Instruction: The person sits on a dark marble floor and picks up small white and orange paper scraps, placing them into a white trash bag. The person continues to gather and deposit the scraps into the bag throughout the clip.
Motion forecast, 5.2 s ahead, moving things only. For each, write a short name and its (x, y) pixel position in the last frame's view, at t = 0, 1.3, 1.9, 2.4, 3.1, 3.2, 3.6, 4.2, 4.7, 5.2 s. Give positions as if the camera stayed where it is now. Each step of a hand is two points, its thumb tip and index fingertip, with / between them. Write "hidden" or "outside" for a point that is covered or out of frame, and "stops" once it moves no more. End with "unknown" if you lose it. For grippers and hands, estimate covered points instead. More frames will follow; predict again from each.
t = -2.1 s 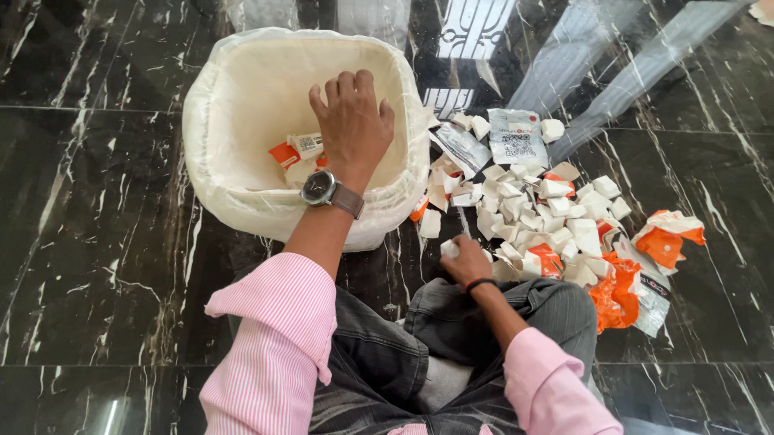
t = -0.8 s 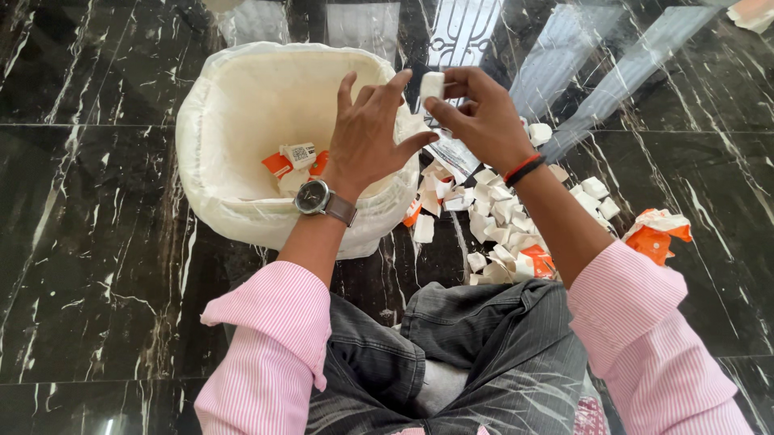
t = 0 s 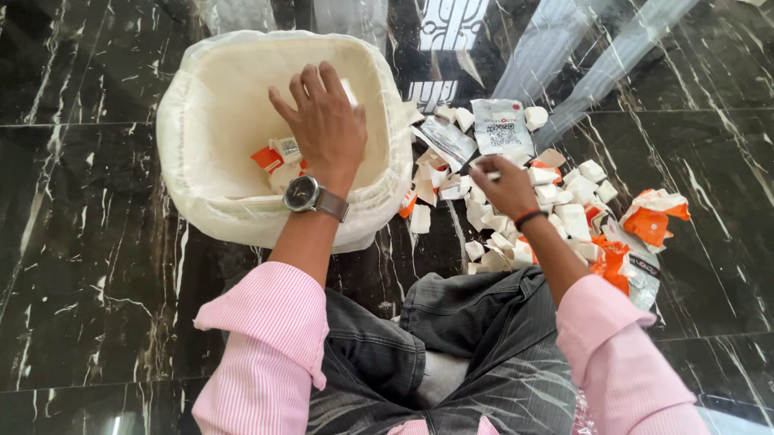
small folded white paper scrap: hidden (515, 179) (473, 99) (409, 94) (378, 88) (374, 88) (346, 87) hidden hidden hidden
small folded white paper scrap: hidden hidden hidden hidden (564, 215) (554, 212) (499, 194) (500, 195) (459, 108) (416, 110)
left hand: (360, 107)/(327, 71) (364, 96)/(350, 86) (407, 118)/(385, 71) (421, 113)/(400, 66) (387, 103)/(360, 72) (385, 102)/(358, 70) (358, 99)/(328, 76) (356, 108)/(331, 70) (415, 124)/(398, 79) (435, 133)/(408, 73)
right hand: (473, 171)/(480, 164) (495, 177)/(503, 172) (474, 98)/(481, 87) (444, 99)/(439, 91) (543, 218)/(585, 223) (531, 215)/(567, 215) (485, 205)/(516, 185) (500, 203)/(508, 190) (471, 121)/(471, 108) (439, 121)/(429, 113)

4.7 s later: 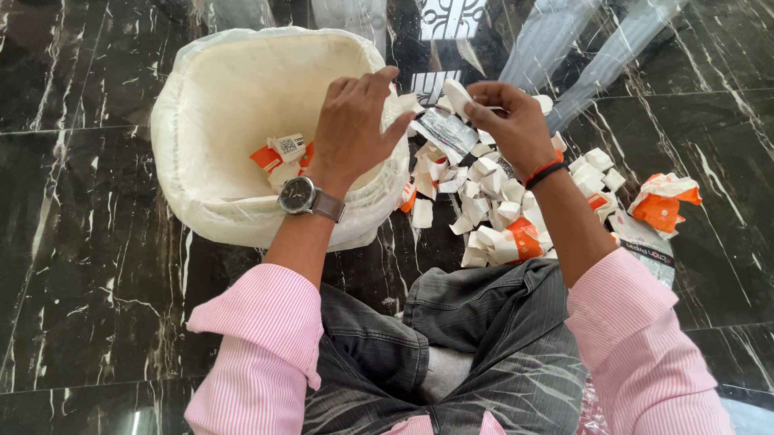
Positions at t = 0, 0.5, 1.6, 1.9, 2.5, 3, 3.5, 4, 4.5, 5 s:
small folded white paper scrap: (457, 97) (410, 100) (339, 94) hidden hidden hidden hidden hidden hidden hidden
small folded white paper scrap: hidden hidden hidden hidden (453, 101) (388, 82) (331, 72) hidden hidden hidden
torn white paper scrap: hidden hidden hidden hidden hidden hidden (475, 252) (471, 248) (491, 154) (407, 108)
left hand: (411, 114)/(392, 68) (431, 123)/(400, 61) (349, 95)/(314, 46) (353, 91)/(327, 53) (416, 112)/(387, 66) (403, 100)/(374, 51) (351, 83)/(311, 55) (357, 86)/(326, 50) (387, 90)/(369, 67) (427, 120)/(399, 75)
right hand: (470, 109)/(470, 96) (434, 110)/(424, 102) (470, 241)/(474, 224) (474, 239)/(473, 224) (452, 115)/(467, 76) (428, 100)/(436, 70) (471, 232)/(475, 220) (474, 239)/(478, 236) (507, 154)/(505, 152) (432, 94)/(424, 86)

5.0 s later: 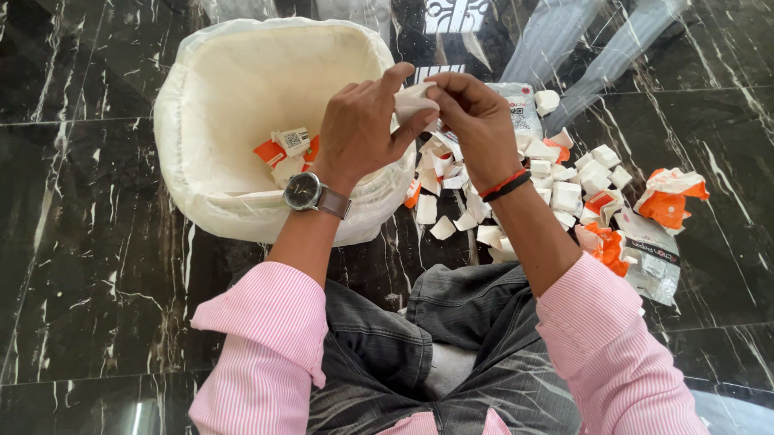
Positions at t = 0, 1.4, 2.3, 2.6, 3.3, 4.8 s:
torn white paper scrap: (415, 104) (334, 78) hidden hidden hidden hidden
small square white paper scrap: (443, 227) (446, 222) (432, 90) (399, 88) (345, 61) hidden
orange and white paper scrap: (530, 239) (530, 239) hidden hidden (514, 219) (525, 207)
left hand: (435, 116)/(407, 70) (358, 110)/(347, 112) (425, 103)/(398, 65) (415, 93)/(394, 66) (348, 58)/(336, 54) (366, 89)/(349, 59)
right hand: (439, 90)/(432, 82) (453, 233)/(456, 221) (463, 128)/(450, 99) (434, 139)/(420, 93) (508, 215)/(517, 205) (541, 205)/(542, 193)

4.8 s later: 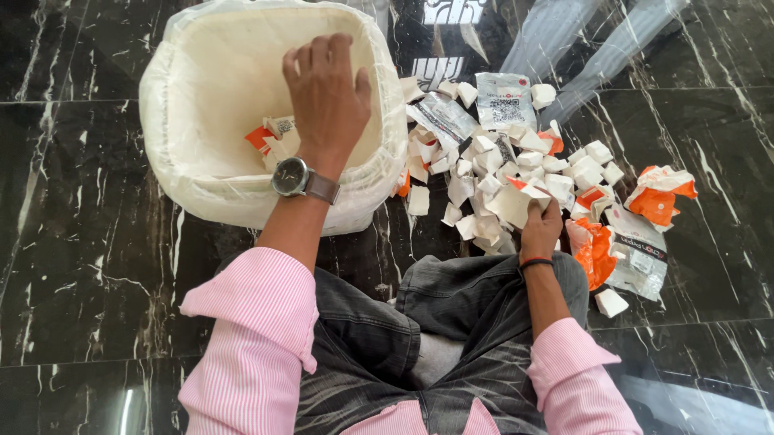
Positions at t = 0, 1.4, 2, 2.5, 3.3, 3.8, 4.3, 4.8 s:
orange and white paper scrap: (518, 199) (449, 65) (409, 72) (358, 69) (308, 132) stops
folded white paper scrap: hidden hidden hidden hidden hidden (506, 195) (489, 203) (439, 108)
left hand: (363, 71)/(347, 39) (408, 94)/(426, 32) (401, 78)/(410, 70) (335, 71)/(336, 52) (372, 78)/(374, 49) (409, 137)/(408, 94) (420, 111)/(402, 84) (432, 123)/(420, 88)
right hand: (534, 199)/(536, 186) (461, 68)/(467, 58) (460, 90)/(445, 69) (488, 209)/(505, 193) (490, 212)/(511, 192) (504, 204)/(520, 190) (490, 203)/(494, 197) (458, 112)/(450, 94)

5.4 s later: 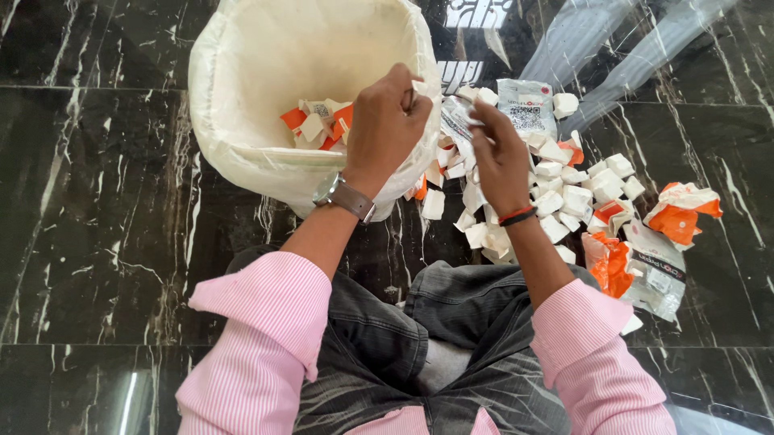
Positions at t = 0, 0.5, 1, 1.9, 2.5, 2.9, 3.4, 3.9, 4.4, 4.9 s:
folded white paper scrap: (412, 94) (386, 86) hidden hidden hidden hidden hidden hidden hidden hidden
small folded white paper scrap: hidden hidden hidden (518, 209) (509, 202) (503, 211) (501, 214) (502, 213) (493, 217) (500, 129)
left hand: (423, 94)/(412, 91) (393, 76)/(379, 89) (374, 81)/(390, 62) (407, 89)/(397, 83) (409, 86)/(406, 97) stops
right hand: (477, 136)/(477, 109) (528, 208)/(530, 204) (476, 253)/(495, 228) (522, 211)/(523, 212) (513, 209)/(513, 210) (509, 213)/(512, 219) (502, 212)/(503, 203) (506, 212)/(507, 203) (499, 214)/(496, 211) (500, 129)/(500, 121)

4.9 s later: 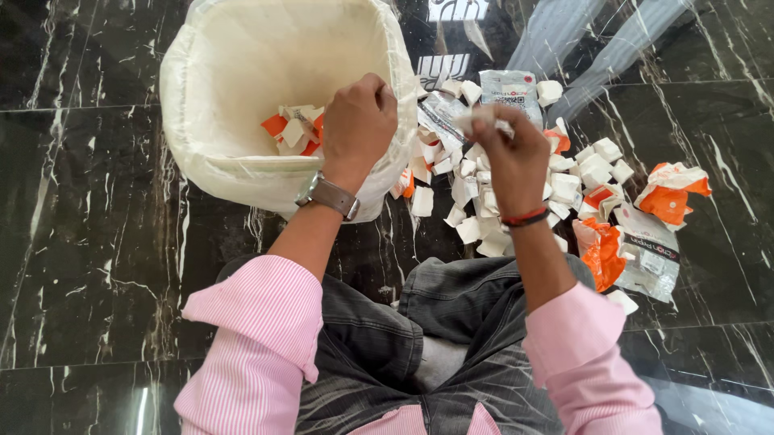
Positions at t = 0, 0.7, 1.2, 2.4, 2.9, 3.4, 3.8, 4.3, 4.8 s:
flat rectangular white paper scrap: (422, 202) (422, 202) (422, 202) (439, 198) (479, 106) hidden hidden hidden hidden
left hand: (387, 88)/(382, 98) (400, 110)/(385, 90) (400, 87)/(389, 108) (401, 89)/(390, 109) (400, 88)/(387, 110) (393, 110)/(379, 110) (404, 97)/(387, 111) stops
right hand: (480, 124)/(480, 115) (324, 67)/(345, 10) (437, 209)/(438, 200) (423, 227)/(439, 209) (458, 150)/(472, 122) (347, 104)/(332, 75) (426, 136)/(429, 107) (444, 239)/(451, 234) (450, 220)/(458, 215)

